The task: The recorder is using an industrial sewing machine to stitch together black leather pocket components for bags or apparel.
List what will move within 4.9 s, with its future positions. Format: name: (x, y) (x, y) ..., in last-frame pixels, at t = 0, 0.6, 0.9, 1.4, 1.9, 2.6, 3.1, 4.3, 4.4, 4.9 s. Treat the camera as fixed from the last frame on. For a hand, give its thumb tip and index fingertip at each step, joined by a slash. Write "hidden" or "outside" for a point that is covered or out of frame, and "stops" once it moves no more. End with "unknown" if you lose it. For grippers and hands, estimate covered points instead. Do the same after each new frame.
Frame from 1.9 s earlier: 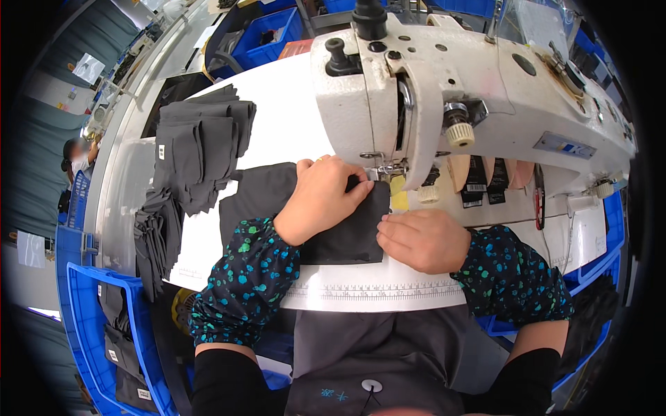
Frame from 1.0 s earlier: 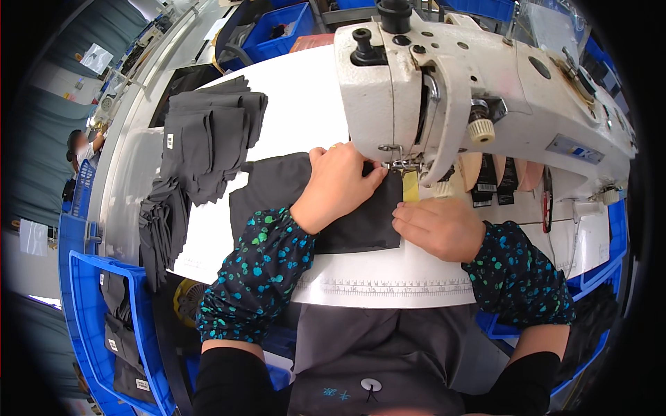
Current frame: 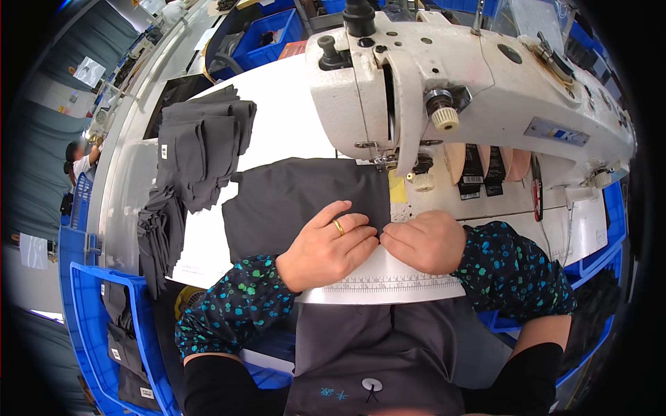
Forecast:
dark gray sewn fabric pouch: (304, 205) (299, 175) (299, 174) (299, 174) (292, 166) (293, 162) (288, 171) (328, 290) stops
left hand: (361, 247)/(372, 238) (367, 201)/(368, 194) (361, 209)/(374, 194) (356, 216)/(372, 201) (354, 195)/(371, 183) (354, 185)/(368, 177) (312, 196)/(305, 194) (331, 244)/(324, 236) (329, 245)/(322, 238) (325, 239)/(324, 238)
right hand: (397, 248)/(386, 239) (395, 196)/(386, 187) (402, 198)/(387, 190) (404, 215)/(387, 201) (399, 198)/(392, 188) (399, 189)/(389, 180) (389, 213)/(384, 200) (377, 289)/(387, 253) (375, 265)/(381, 241) (379, 267)/(386, 262)

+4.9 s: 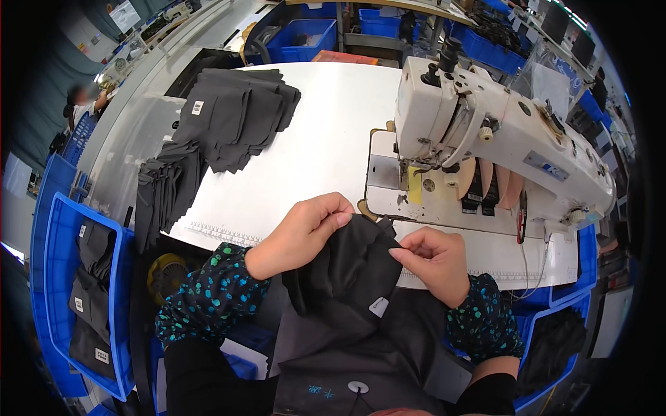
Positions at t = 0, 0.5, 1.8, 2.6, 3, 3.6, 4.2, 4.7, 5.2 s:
dark gray sewn fabric pouch: (343, 270) (345, 272) (348, 215) (355, 201) (350, 193) (341, 180) (336, 160) (331, 152) (325, 193)
left hand: (351, 220)/(348, 220) (358, 226)/(353, 227) (385, 187)/(379, 181) (393, 171)/(404, 156) (374, 184)/(377, 168) (368, 205)/(388, 192) (367, 172)/(377, 167) (365, 174)/(376, 166) (276, 170)/(257, 161)
right hand: (393, 253)/(398, 250) (403, 277)/(392, 261) (386, 242)/(388, 227) (396, 224)/(396, 212) (396, 231)/(394, 214) (393, 232)/(394, 220) (397, 215)/(394, 201) (395, 214)/(397, 201) (403, 210)/(406, 203)

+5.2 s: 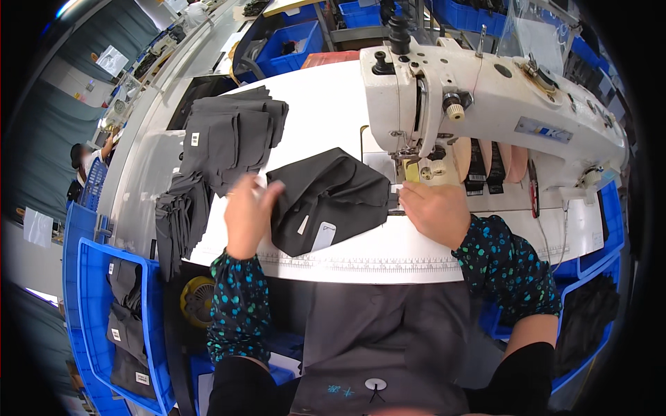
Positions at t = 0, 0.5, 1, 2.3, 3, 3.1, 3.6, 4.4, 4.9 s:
dark gray sewn fabric pouch: (328, 200) (327, 200) (346, 216) (337, 225) (344, 215) (345, 215) (346, 212) (349, 195) (337, 182)
left hand: (276, 186)/(257, 181) (322, 256)/(327, 246) (340, 248)/(333, 241) (309, 217)/(310, 217) (382, 189)/(382, 183) (383, 189)/(378, 182) (380, 179)/(382, 166) (380, 160)/(385, 144) (376, 217)/(387, 195)
right hand: (405, 204)/(407, 196) (380, 242)/(374, 209) (384, 246)/(377, 236) (366, 240)/(370, 234) (396, 240)/(387, 227) (395, 241)/(390, 229) (395, 243)/(389, 228) (400, 224)/(393, 211) (400, 235)/(396, 220)

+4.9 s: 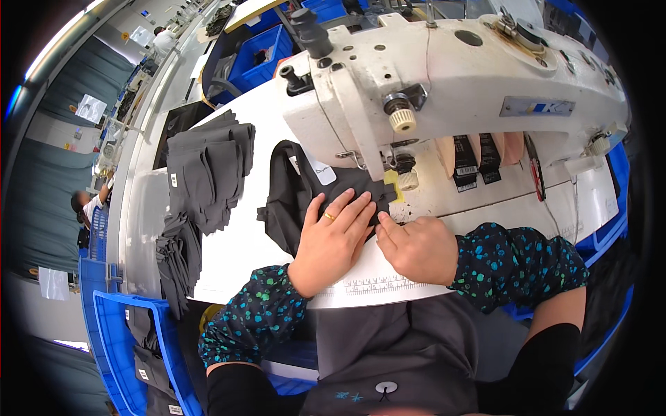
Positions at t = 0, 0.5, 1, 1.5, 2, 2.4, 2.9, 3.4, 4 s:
dark gray sewn fabric pouch: (314, 200) (309, 177) (304, 168) (296, 170) (307, 256) (351, 250) (423, 277) (612, 296) hidden
left hand: (364, 229)/(371, 204) (353, 194)/(362, 175) (353, 180)/(350, 181) (352, 183)/(354, 170) (265, 264)/(258, 244) (270, 248)/(268, 250) (296, 246)/(290, 231) (332, 248)/(331, 239) (214, 182)/(211, 185)
right hand: (392, 244)/(386, 228) (388, 219)/(381, 205) (385, 218)/(385, 204) (389, 215)/(388, 202) (351, 272)/(347, 252) (440, 241)/(450, 243) (419, 303)/(409, 282) (591, 309)/(598, 296) (603, 265)/(605, 258)

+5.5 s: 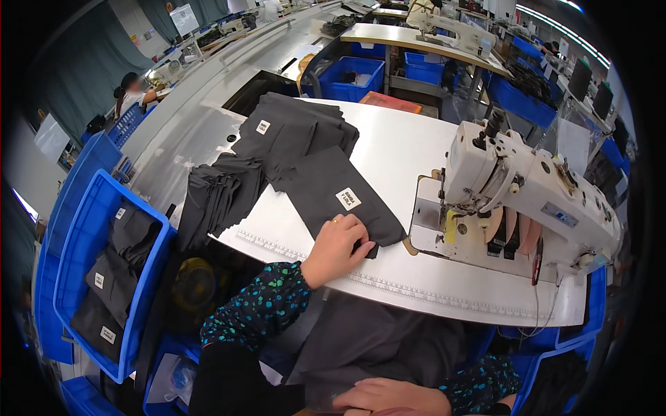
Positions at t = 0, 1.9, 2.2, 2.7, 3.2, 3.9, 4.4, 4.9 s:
dark gray fabric panel with white label: (335, 198) (345, 223) (349, 238) (351, 237) (353, 236) (351, 242) (372, 243) (376, 246)
plain dark gray fabric panel: hidden hidden hidden (205, 204) (214, 212) (360, 250) (379, 253) (382, 256)
left hand: (370, 244)/(361, 244) (379, 246)/(378, 242) (367, 253)/(370, 232) (198, 205)/(188, 212) (210, 165)/(212, 174) (399, 234)/(393, 217) (420, 241)/(411, 228) (424, 236)/(417, 237)
right hand: outside/(332, 415) (444, 266)/(412, 263) (400, 284)/(402, 258) (396, 288)/(397, 261) (396, 289)/(398, 261) (390, 293)/(394, 275) (429, 240)/(429, 241) (432, 243)/(432, 238)

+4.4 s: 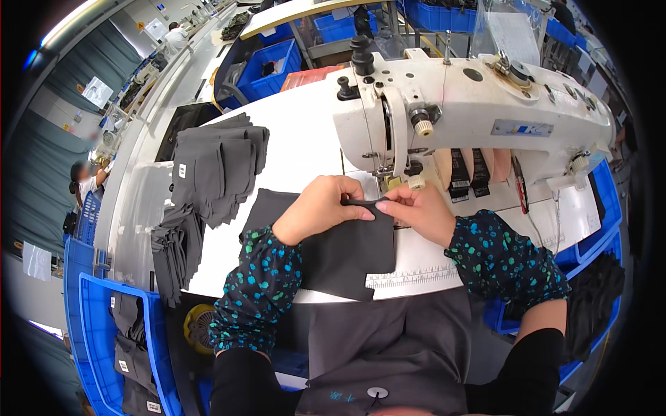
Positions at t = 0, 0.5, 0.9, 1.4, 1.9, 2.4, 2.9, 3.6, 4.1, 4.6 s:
dark gray fabric panel with white label: (317, 241) (321, 244) (321, 244) (320, 243) (320, 243) (321, 243) (316, 239) (318, 237) (319, 236) (321, 227)
plain dark gray fabric panel: (329, 248) (331, 251) (331, 251) (330, 251) (330, 251) (330, 250) (323, 245) (325, 244) (326, 242) (329, 234)
left hand: (369, 217)/(355, 207) (369, 212)/(364, 214) (363, 207)/(359, 204) (369, 213)/(367, 209) (368, 206)/(365, 204) (364, 204)/(365, 202) (362, 200)/(365, 197) (369, 197)/(366, 197) (371, 195)/(368, 195) (368, 188)/(370, 179)
right hand: (378, 212)/(382, 212) (382, 215)/(381, 209) (379, 214)/(384, 217) (380, 213)/(384, 218) (379, 213)/(384, 217) (379, 214)/(384, 216) (367, 269)/(368, 271) (394, 238)/(386, 227) (396, 236)/(388, 226) (396, 227)/(386, 218)

